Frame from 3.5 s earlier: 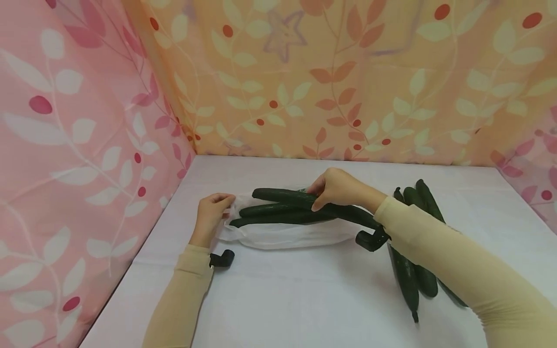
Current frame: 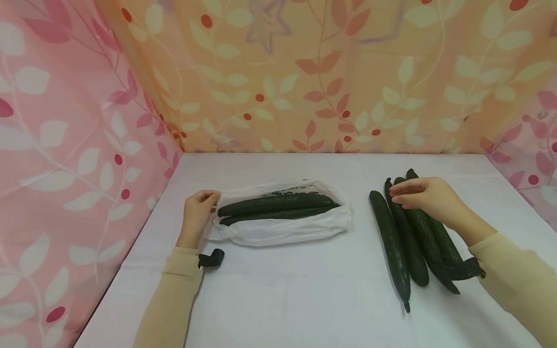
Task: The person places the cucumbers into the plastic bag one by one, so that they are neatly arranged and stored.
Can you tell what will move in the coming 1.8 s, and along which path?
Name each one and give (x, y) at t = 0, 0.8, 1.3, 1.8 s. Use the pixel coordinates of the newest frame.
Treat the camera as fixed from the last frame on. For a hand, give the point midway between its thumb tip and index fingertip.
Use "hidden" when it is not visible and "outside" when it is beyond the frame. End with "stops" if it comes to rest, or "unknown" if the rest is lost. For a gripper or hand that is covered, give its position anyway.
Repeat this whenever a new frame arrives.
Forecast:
right hand: (392, 194) (416, 200) (416, 201) (434, 205)

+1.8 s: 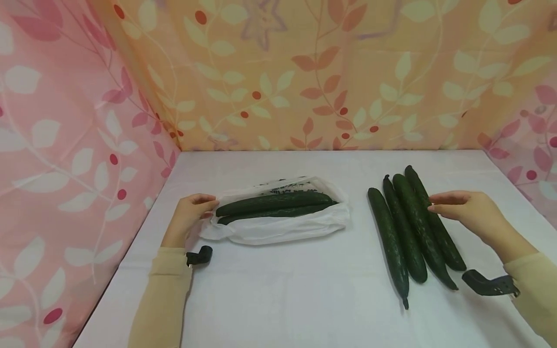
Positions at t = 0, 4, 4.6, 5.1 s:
long dark green cucumber: (434, 217) (435, 212) (420, 201) (395, 193)
right hand: (432, 202) (436, 206) (419, 193) (393, 184)

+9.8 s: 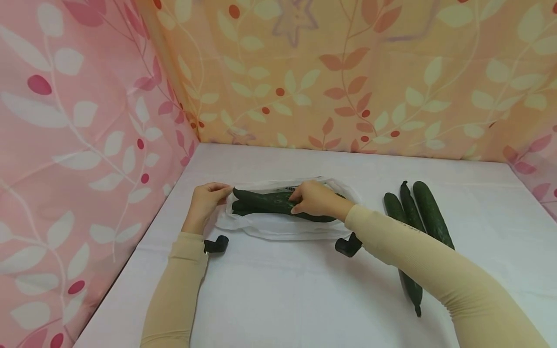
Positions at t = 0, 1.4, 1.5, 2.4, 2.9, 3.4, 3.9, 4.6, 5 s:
left hand: (229, 188) (225, 209) (224, 208) (252, 222) (249, 230) (248, 230) (225, 202) stops
right hand: (289, 208) (289, 207) (289, 207) (290, 207) (290, 209) (305, 201) (364, 210) (440, 223) (454, 233)

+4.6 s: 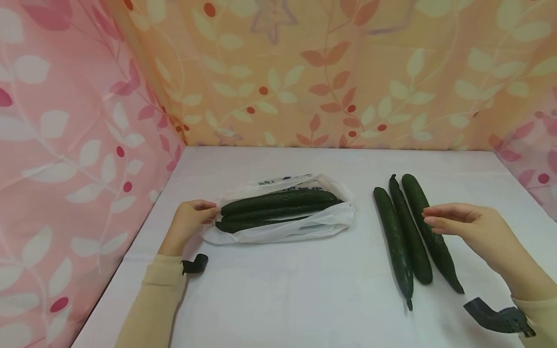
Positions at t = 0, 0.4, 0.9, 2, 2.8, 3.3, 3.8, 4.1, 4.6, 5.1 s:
long dark green cucumber: (431, 233) (431, 233) (431, 233) (431, 233) (432, 233) (424, 223) (415, 213) (398, 207) (363, 195) (328, 190)
right hand: (428, 217) (442, 226) (444, 225) (429, 211) (432, 218) unknown

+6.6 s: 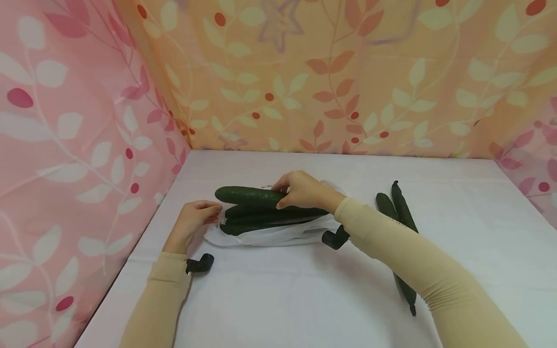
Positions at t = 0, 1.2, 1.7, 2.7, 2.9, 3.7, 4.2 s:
long dark green cucumber: (274, 199) (279, 212) stops
right hand: (273, 200) (276, 215) (281, 211) (359, 197) (374, 199) (412, 213) (415, 219)

